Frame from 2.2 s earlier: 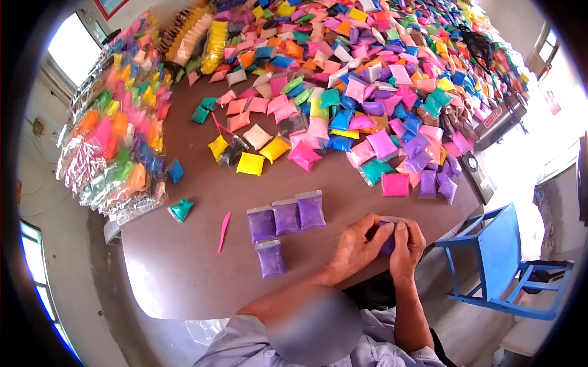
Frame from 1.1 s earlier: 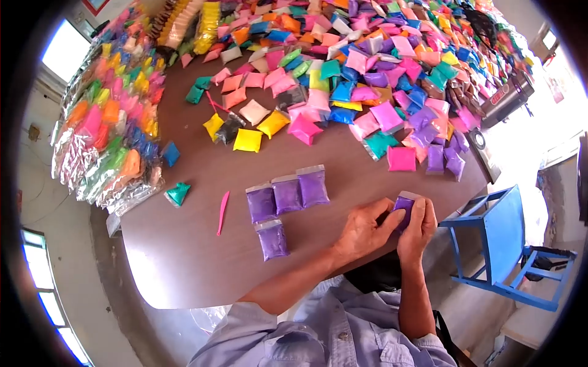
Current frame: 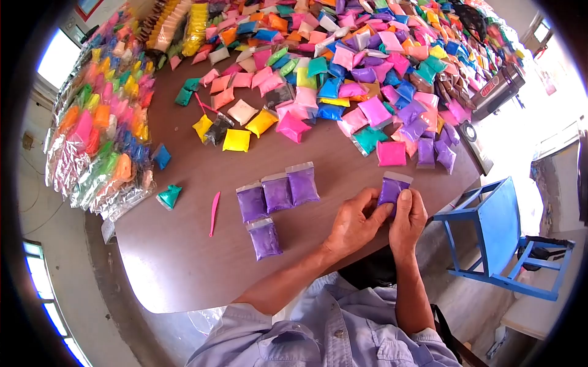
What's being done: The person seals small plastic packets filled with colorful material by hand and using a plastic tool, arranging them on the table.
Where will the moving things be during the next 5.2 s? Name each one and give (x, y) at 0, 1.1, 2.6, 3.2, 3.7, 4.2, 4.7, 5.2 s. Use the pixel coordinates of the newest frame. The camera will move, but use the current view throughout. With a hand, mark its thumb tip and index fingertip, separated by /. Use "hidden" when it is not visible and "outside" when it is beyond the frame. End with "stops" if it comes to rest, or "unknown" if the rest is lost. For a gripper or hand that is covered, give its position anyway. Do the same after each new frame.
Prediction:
purple clay packet: (392, 193) (385, 211) (388, 211) (389, 200) (384, 186) (384, 198) (393, 205) (385, 211)
left hand: (387, 207)/(385, 197) (385, 199)/(383, 201) (390, 206)/(388, 203) (390, 209)/(386, 206) (387, 203)/(382, 198) (382, 198)/(383, 196) (383, 210)/(379, 199) (298, 226)/(297, 221)
right hand: (404, 192)/(396, 195) (398, 197)/(395, 200) (406, 195)/(399, 199) (410, 190)/(402, 193) (397, 194)/(393, 196) (394, 198)/(394, 197) (407, 206)/(409, 204) (380, 227)/(388, 212)

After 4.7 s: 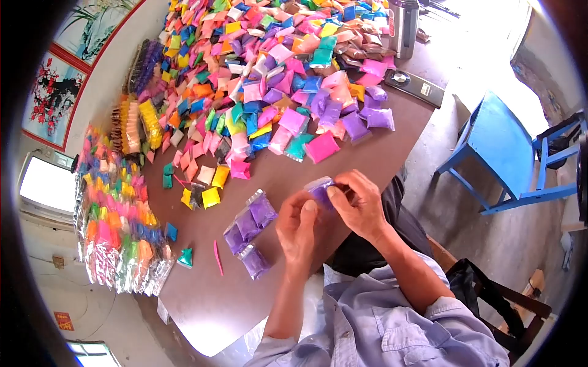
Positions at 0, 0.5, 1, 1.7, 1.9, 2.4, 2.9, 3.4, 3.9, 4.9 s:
purple clay packet: (322, 194) (323, 201) (323, 207) (328, 208) (330, 209) (335, 206) stops
pink plastic tool: (218, 257) (218, 257) (215, 254) (330, 219) (318, 217) (333, 210) (336, 208) (330, 211) (329, 214) (326, 216)
left hand: (313, 203)/(311, 194) (247, 242)/(249, 239) (214, 256)/(211, 257) (325, 224)/(322, 223) (314, 220)/(310, 222) (330, 211)/(326, 211) (333, 211)/(328, 212) (327, 213)/(322, 214) (325, 217)/(321, 219) (323, 220)/(319, 223)
right hand: (333, 189)/(336, 186) (328, 216)/(324, 201) (330, 221)/(323, 207) (343, 229)/(340, 221) (342, 228)/(341, 221) (343, 227)/(342, 218) (346, 226)/(343, 217) (345, 225)/(343, 216) (343, 223)/(346, 217) (350, 217)/(347, 208)

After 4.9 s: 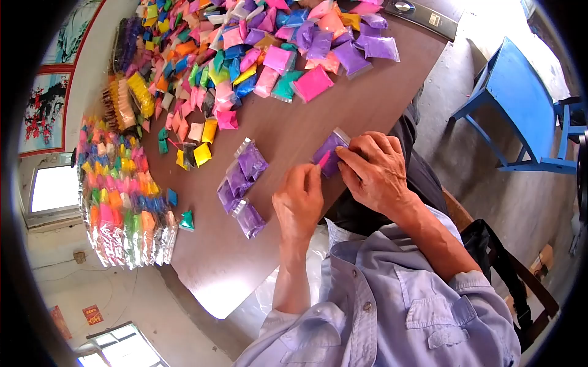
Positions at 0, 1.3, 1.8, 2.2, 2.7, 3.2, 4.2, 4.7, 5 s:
purple clay packet: (331, 153) (328, 148) (331, 147) (337, 143) (336, 143) (287, 182) (258, 198) stops
pink plastic tool: (321, 163) (306, 156) (304, 156) (224, 181) (193, 200) (193, 191) stops
left hand: (317, 169)/(312, 172) (304, 163)/(302, 164) (302, 161)/(299, 164) (223, 185)/(224, 189) (191, 202)/(196, 205) (191, 193)/(196, 197) stops
right hand: (348, 164)/(343, 153) (342, 163)/(342, 149) (345, 164)/(345, 147) (362, 147)/(350, 135) (338, 165)/(331, 146) (297, 194)/(283, 186) (274, 217)/(258, 208) (317, 111)/(308, 101) (297, 93)/(288, 85)

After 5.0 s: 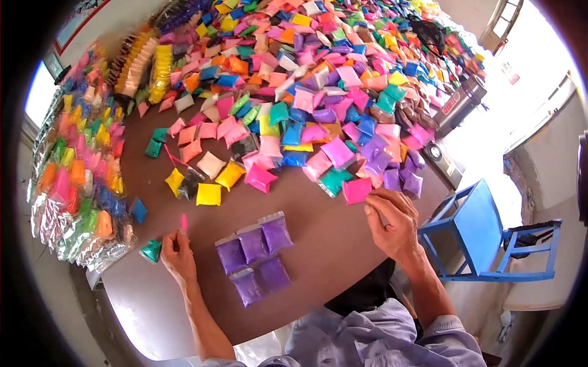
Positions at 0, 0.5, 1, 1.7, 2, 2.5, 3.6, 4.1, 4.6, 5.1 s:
purple clay packet: hidden hidden hidden hidden (290, 71) (303, 59) (313, 80) (329, 100) (335, 114) hidden
right hand: (372, 206)/(372, 198) (336, 129)/(334, 120) (307, 70)/(301, 66) (301, 78)/(299, 74) (294, 74)/(297, 73) (306, 60)/(313, 62) (327, 86)/(321, 74) (352, 106)/(342, 96) (314, 80)/(318, 70) (265, 58)/(269, 51)

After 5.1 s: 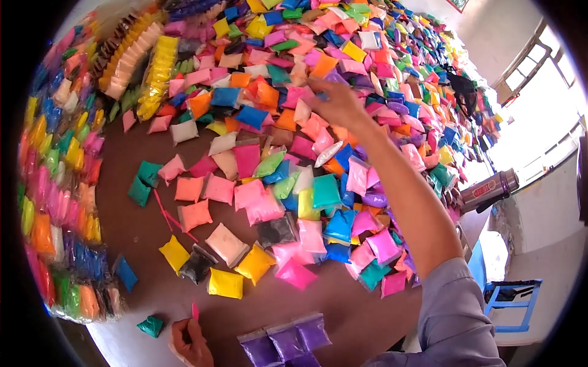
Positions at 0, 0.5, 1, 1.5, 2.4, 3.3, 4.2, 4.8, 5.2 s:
pink plastic tool: (195, 314) (195, 315) (195, 315) (194, 315) (195, 317) (195, 312) outside stops
purple clay packet: hidden hidden hidden (338, 76) (405, 236) (367, 339) (380, 344) (385, 339) (387, 341)
left hand: (192, 321)/(193, 319) (192, 320)/(192, 319) (191, 320)/(193, 319) (191, 319)/(192, 318) (191, 322)/(193, 325) (192, 316)/(189, 316) outside (384, 340)/(376, 338) (385, 339)/(379, 340)
right hand: (311, 98)/(315, 87) (350, 98)/(346, 94) (338, 115)/(333, 109) (343, 91)/(338, 82) (415, 253)/(410, 233) (371, 339)/(365, 337) (387, 340)/(379, 340) (397, 331)/(390, 329) (396, 331)/(392, 329)

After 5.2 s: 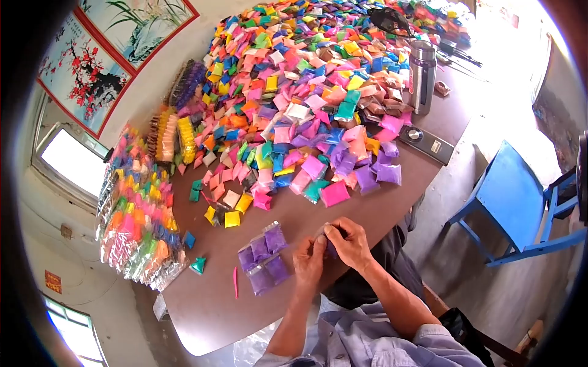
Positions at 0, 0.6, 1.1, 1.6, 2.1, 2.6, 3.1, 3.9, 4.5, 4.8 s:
purple clay packet: (328, 242) (327, 242) (323, 236) (326, 232) (323, 244) (324, 250) (325, 246) (322, 230) (319, 229) (323, 232)

